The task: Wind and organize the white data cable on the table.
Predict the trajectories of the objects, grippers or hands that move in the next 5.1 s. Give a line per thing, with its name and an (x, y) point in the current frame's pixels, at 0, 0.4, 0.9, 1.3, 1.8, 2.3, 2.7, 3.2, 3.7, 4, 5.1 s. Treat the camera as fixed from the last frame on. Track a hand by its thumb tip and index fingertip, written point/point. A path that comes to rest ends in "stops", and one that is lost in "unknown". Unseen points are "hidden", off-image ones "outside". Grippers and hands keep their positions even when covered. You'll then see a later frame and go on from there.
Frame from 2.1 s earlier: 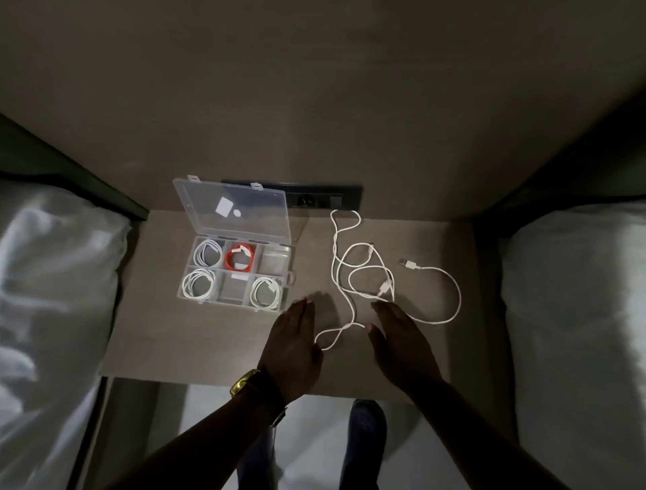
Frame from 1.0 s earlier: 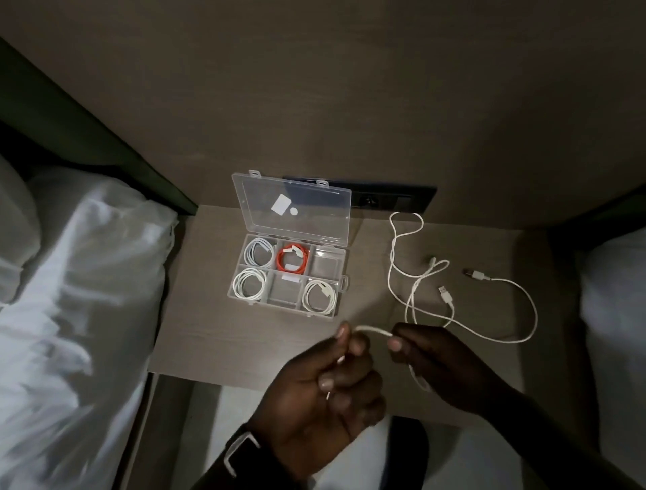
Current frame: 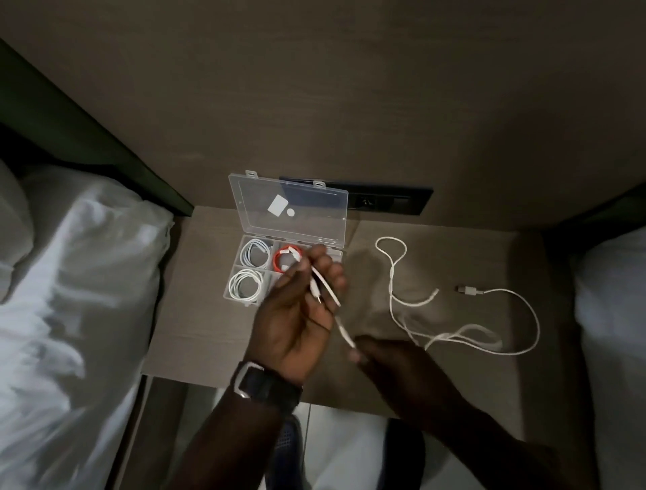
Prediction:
white data cable: (345, 333) (354, 313) (344, 355) (272, 351) (278, 358) (268, 357) (272, 367) (270, 378) (268, 380) (270, 373) (280, 314)
left hand: (314, 266)/(327, 254) (344, 316)/(360, 346) (322, 332)/(325, 363) (260, 288)/(277, 297) (270, 316)/(283, 329) (284, 350)/(307, 348) (281, 352)/(299, 346) (271, 350)/(291, 344) (268, 353)/(283, 345) (276, 345)/(291, 339) (270, 328)/(286, 321)
right hand: (351, 352)/(352, 357) (370, 295)/(380, 306) (380, 343)/(374, 341) (308, 408)/(300, 379) (309, 371)/(298, 372) (280, 398)/(277, 397) (282, 391)/(273, 392) (286, 434)/(290, 400) (279, 392)/(280, 395) (276, 391)/(274, 391) (293, 320)/(290, 315)

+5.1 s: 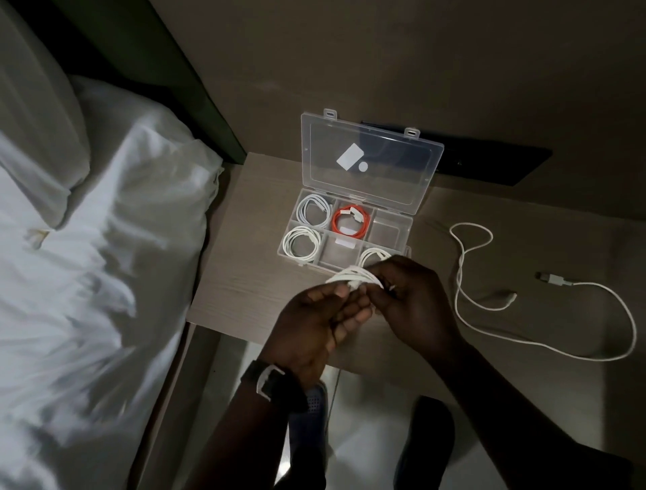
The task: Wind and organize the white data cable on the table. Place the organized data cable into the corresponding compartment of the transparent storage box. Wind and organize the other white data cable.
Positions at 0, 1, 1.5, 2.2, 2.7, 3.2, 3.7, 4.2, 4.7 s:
white data cable: (354, 278) (338, 257) (341, 256) (333, 257) (339, 252) (332, 249) (337, 257) stops
white data cable: (507, 338) (507, 338) (507, 338) (507, 338) (507, 338) (507, 338) (507, 338) (476, 329) (525, 363)
left hand: (343, 291)/(358, 287) (328, 263)/(325, 240) (338, 268)/(325, 243) (339, 268)/(329, 245) (334, 263)/(326, 241) (328, 262)/(328, 246) (322, 269)/(321, 243) (391, 292)/(389, 261) (462, 357)/(465, 347)
right hand: (368, 286)/(364, 280) (346, 251)/(339, 240) (351, 251)/(341, 236) (345, 261)/(351, 264) (353, 285)/(357, 274) (347, 270)/(341, 243) (349, 267)/(347, 239) (454, 264)/(439, 262) (476, 332)/(450, 306)

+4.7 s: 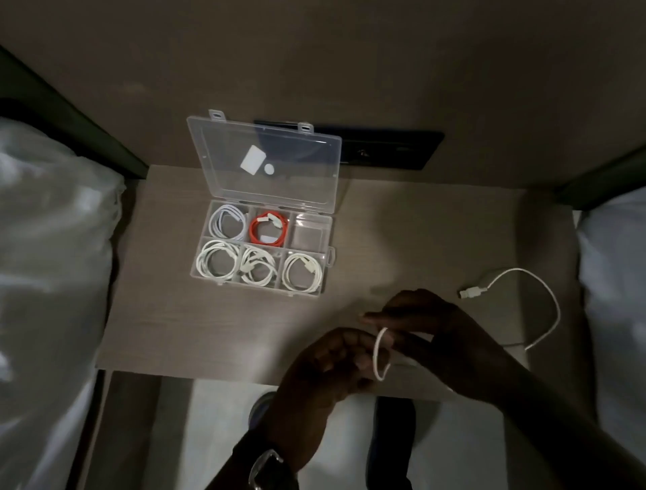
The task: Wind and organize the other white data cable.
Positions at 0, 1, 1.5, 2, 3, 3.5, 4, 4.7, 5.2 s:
white data cable: (444, 349) (540, 268) (500, 334) (493, 298) (346, 292) (356, 313) (388, 356) (338, 339) (326, 324)
left hand: (374, 360)/(382, 346) (325, 307)/(339, 306) (310, 268)/(341, 260) (410, 318)/(438, 346) (318, 246)/(332, 242) (317, 266)/(326, 258) (375, 337)/(384, 365) (320, 313)/(320, 320) (298, 295)/(312, 315)
right hand: (383, 331)/(358, 307) (515, 272)/(516, 264) unknown

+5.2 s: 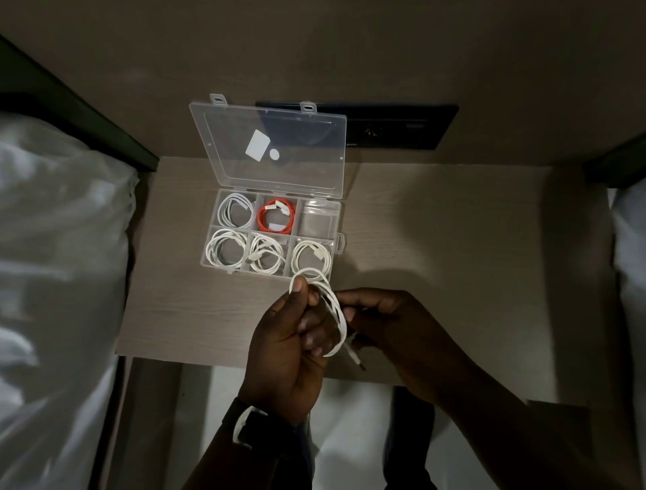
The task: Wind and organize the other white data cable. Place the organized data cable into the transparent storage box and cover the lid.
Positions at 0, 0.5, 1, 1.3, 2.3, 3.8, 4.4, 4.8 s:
white data cable: (325, 308) (328, 311) (322, 311) (327, 307) (309, 216) (301, 224) stops
left hand: (301, 281)/(316, 301) (300, 277)/(315, 305) (290, 278)/(304, 304) (308, 280)/(324, 305) (293, 216)/(295, 216) (304, 237)/(305, 219) (312, 234)/(305, 231) (314, 238)/(306, 233)
right hand: (346, 312)/(326, 300) (348, 308)/(340, 310) (343, 304)/(326, 308) (339, 315)/(338, 305) (325, 214)/(328, 209) (325, 237)/(329, 215) (314, 227)/(324, 228) (329, 236)/(329, 236)

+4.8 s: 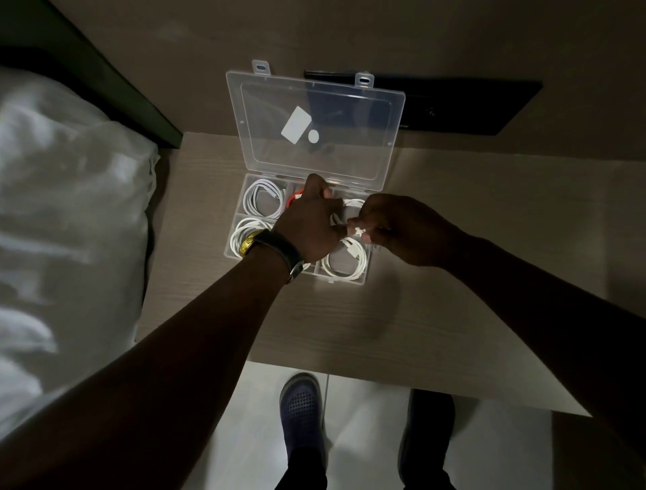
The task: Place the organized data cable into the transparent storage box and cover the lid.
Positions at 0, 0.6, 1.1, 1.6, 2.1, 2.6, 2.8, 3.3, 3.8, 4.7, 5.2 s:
white data cable: (295, 252) (295, 252) (295, 252) (295, 252) (295, 252) (295, 252) (295, 252) (295, 252) (298, 264) (313, 259) (358, 226)
white data cable: (352, 215) (347, 215) (353, 215) (350, 218) (348, 219) (338, 228) (338, 228) (338, 228) (330, 232) (338, 222) (397, 193)
transparent storage box with hinged lid: (302, 225) (302, 225) (302, 225) (302, 225) (302, 225) (302, 225) (301, 229) (304, 244) (309, 239) (324, 234) (367, 203)
left hand: (352, 230)/(342, 223) (355, 228)/(342, 222) (334, 215)/(340, 221) (335, 214)/(341, 215) (331, 216)/(343, 207) (252, 155)/(243, 130) (251, 101)/(214, 71) (250, 249)/(247, 223) (254, 287)/(244, 225) (277, 284)/(257, 225) (291, 217)/(302, 203)
right hand: (369, 229)/(368, 228) (369, 228)/(359, 233) (357, 233)/(355, 228) (362, 230)/(366, 237) (361, 244)/(365, 230) (377, 194)/(389, 181) (388, 135)/(400, 109) (355, 295)/(358, 275) (357, 295)/(358, 261) (363, 284)/(374, 251) (433, 234)/(434, 221)

